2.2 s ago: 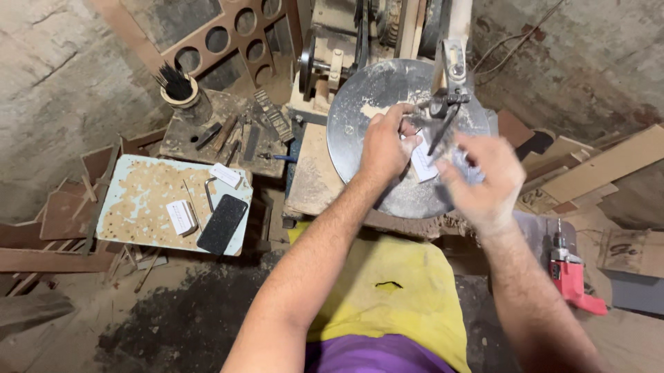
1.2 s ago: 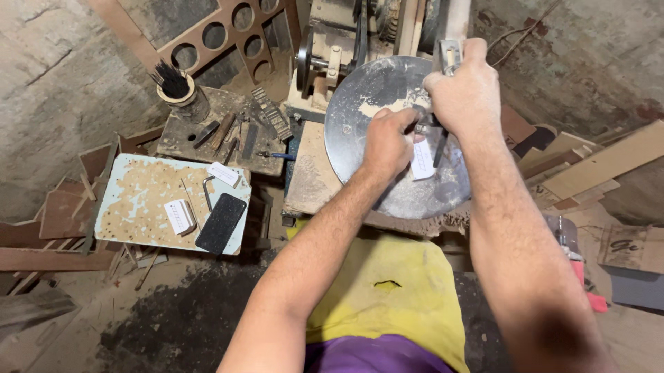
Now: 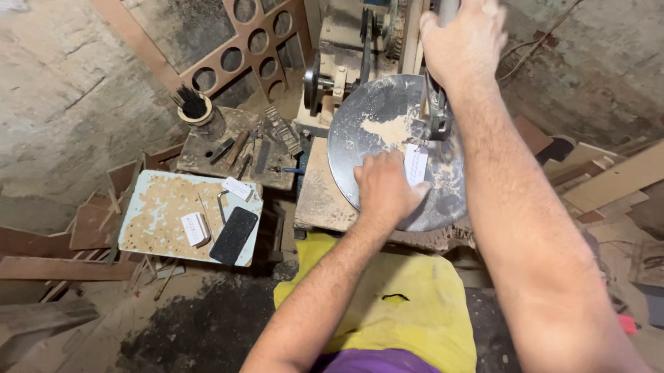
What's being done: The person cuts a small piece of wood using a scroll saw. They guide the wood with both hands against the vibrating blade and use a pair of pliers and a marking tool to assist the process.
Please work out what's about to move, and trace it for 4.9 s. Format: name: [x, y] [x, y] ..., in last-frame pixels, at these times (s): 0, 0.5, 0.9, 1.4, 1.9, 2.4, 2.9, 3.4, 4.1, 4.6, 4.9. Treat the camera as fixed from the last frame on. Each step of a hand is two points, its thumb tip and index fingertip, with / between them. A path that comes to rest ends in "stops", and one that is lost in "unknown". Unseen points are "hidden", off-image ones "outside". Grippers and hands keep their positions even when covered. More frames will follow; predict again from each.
small wood block with white paper pattern: [415, 165] [404, 160] [403, 159] [404, 157] [401, 157] [401, 158] [402, 157] [401, 156] [400, 155] [404, 162] [409, 163]
left hand: [423, 185]/[396, 162] [402, 177]/[391, 155] [403, 179]/[391, 158] [397, 175]/[394, 149] [394, 174]/[396, 148] [394, 173]/[396, 149] [394, 172]/[396, 150] [393, 173]/[395, 150] [394, 171]/[395, 149] [398, 180]/[395, 157] [413, 185]/[398, 167]
right hand: [429, 11]/outside [506, 149]/[511, 147] [480, 212]/[486, 179] [445, 166]/[457, 138] [413, 169]/[426, 139] [410, 167]/[416, 139] [411, 168]/[420, 131] [412, 166]/[422, 138] [412, 163]/[420, 137] [413, 169]/[416, 143] [415, 175]/[419, 154]

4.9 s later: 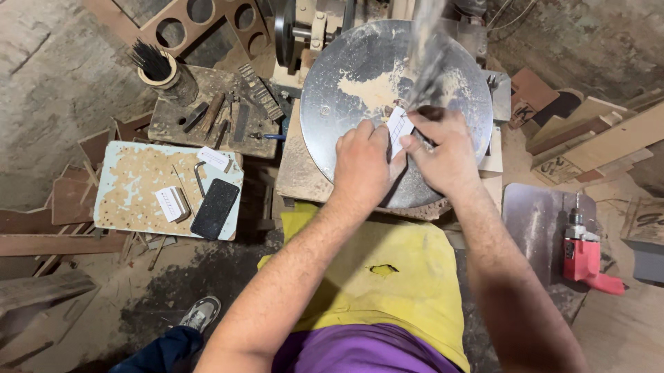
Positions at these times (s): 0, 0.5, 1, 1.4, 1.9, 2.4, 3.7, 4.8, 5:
small wood block with white paper pattern: [398, 130] [399, 136] [403, 137] [403, 136] [402, 134] [402, 133] [403, 126] [403, 120] [403, 117]
left hand: [402, 157]/[385, 135] [387, 178]/[394, 102] [390, 183]/[397, 107] [392, 174]/[399, 106] [390, 171]/[398, 101] [390, 171]/[398, 100] [393, 166]/[397, 94] [392, 157]/[397, 87] [393, 155]/[398, 87]
right hand: [406, 143]/[412, 118] [402, 173]/[411, 116] [406, 172]/[409, 115] [408, 169]/[412, 117] [404, 169]/[409, 114] [401, 167]/[409, 109] [408, 158]/[411, 111] [405, 150]/[423, 101] [405, 148]/[428, 100]

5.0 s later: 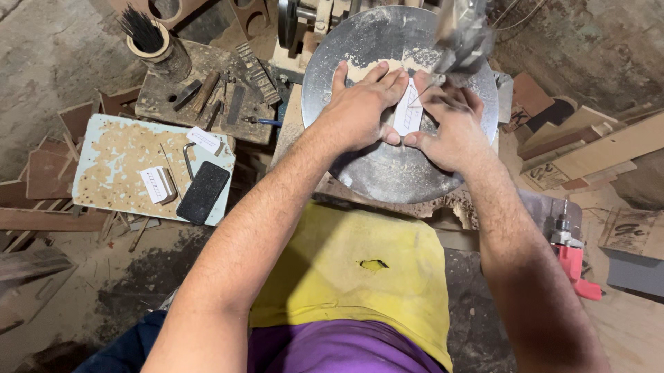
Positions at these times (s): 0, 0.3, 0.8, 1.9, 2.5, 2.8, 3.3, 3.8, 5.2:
small wood block with white paper pattern: [408, 109] [408, 108] [406, 104] [406, 95] [407, 90] [406, 89] [406, 91] [411, 94] [421, 107]
left hand: [395, 147]/[405, 77] [396, 145]/[405, 74] [396, 140]/[405, 70] [393, 116]/[396, 89] [392, 112]/[395, 85] [392, 112]/[396, 84] [394, 112]/[398, 85] [390, 112]/[404, 90] [400, 106]/[420, 96]
right hand: [407, 140]/[433, 94] [406, 140]/[417, 84] [408, 138]/[424, 78] [405, 130]/[425, 71] [410, 127]/[433, 74] [407, 125]/[426, 75] [403, 129]/[424, 88] [401, 130]/[440, 76] [398, 123]/[431, 108]

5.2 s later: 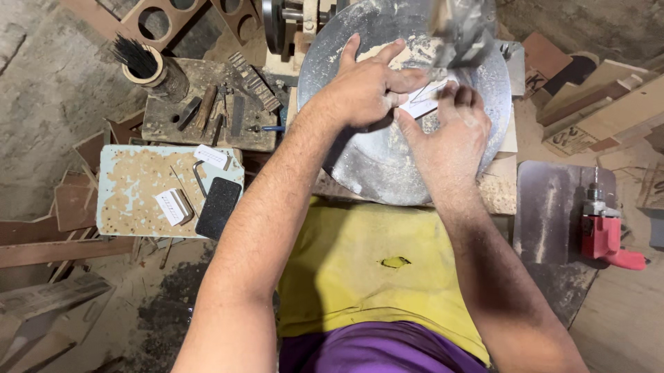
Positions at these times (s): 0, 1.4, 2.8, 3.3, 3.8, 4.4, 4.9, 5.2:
small wood block with white paper pattern: [424, 98] [415, 89] [411, 101] [417, 100] [417, 100] [414, 101] [415, 102] [411, 92]
left hand: [401, 100]/[422, 87] [395, 109]/[405, 82] [393, 112]/[406, 89] [397, 106]/[414, 90] [396, 103]/[415, 88] [397, 103]/[417, 87] [395, 112]/[412, 87] [395, 114]/[400, 86]
right hand: [401, 120]/[435, 99] [403, 129]/[429, 88] [396, 130]/[430, 90] [387, 123]/[435, 90] [386, 121]/[430, 97] [388, 119]/[439, 87] [395, 129]/[424, 97] [400, 135]/[424, 86]

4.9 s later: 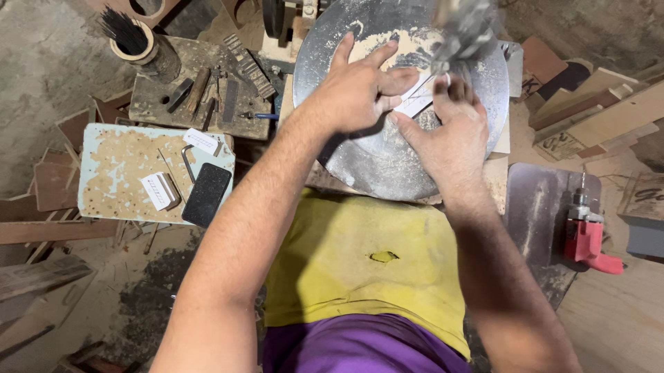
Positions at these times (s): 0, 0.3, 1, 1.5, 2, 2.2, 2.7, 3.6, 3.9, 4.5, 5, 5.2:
left hand: [397, 103]/[415, 79] [397, 106]/[404, 77] [397, 111]/[399, 80] [396, 112]/[406, 86] [389, 105]/[411, 86] [388, 103]/[413, 85] [390, 99]/[413, 83] [391, 107]/[409, 86] [398, 110]/[400, 82] [396, 118]/[395, 86] [388, 117]/[397, 87] [378, 114]/[400, 86]
right hand: [396, 121]/[428, 89] [401, 128]/[428, 79] [405, 130]/[421, 78] [397, 129]/[428, 79] [384, 122]/[431, 91] [383, 117]/[436, 86] [384, 118]/[431, 97] [389, 125]/[422, 92] [401, 133]/[426, 84] [404, 137]/[415, 81] [395, 132]/[420, 80] [389, 131]/[413, 86]

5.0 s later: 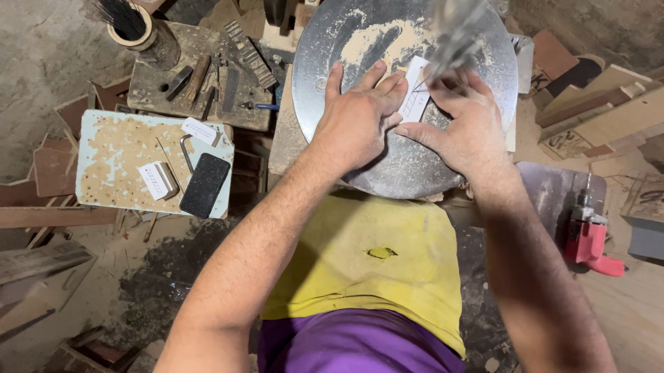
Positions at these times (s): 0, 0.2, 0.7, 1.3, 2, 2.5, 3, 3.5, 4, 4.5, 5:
left hand: [392, 118]/[403, 87] [382, 115]/[406, 86] [387, 102]/[416, 82] [390, 100]/[419, 81] [392, 108]/[418, 86] [386, 117]/[400, 86] [389, 123]/[397, 89] [381, 124]/[402, 92] [379, 108]/[407, 88] [382, 102]/[413, 82] [383, 100]/[413, 82]
right hand: [399, 134]/[428, 79] [393, 134]/[420, 86] [381, 120]/[434, 90] [379, 119]/[430, 93] [384, 121]/[430, 89] [407, 137]/[422, 83] [405, 142]/[422, 82] [397, 140]/[426, 79] [379, 127]/[427, 87] [376, 119]/[434, 86] [374, 117]/[433, 86]

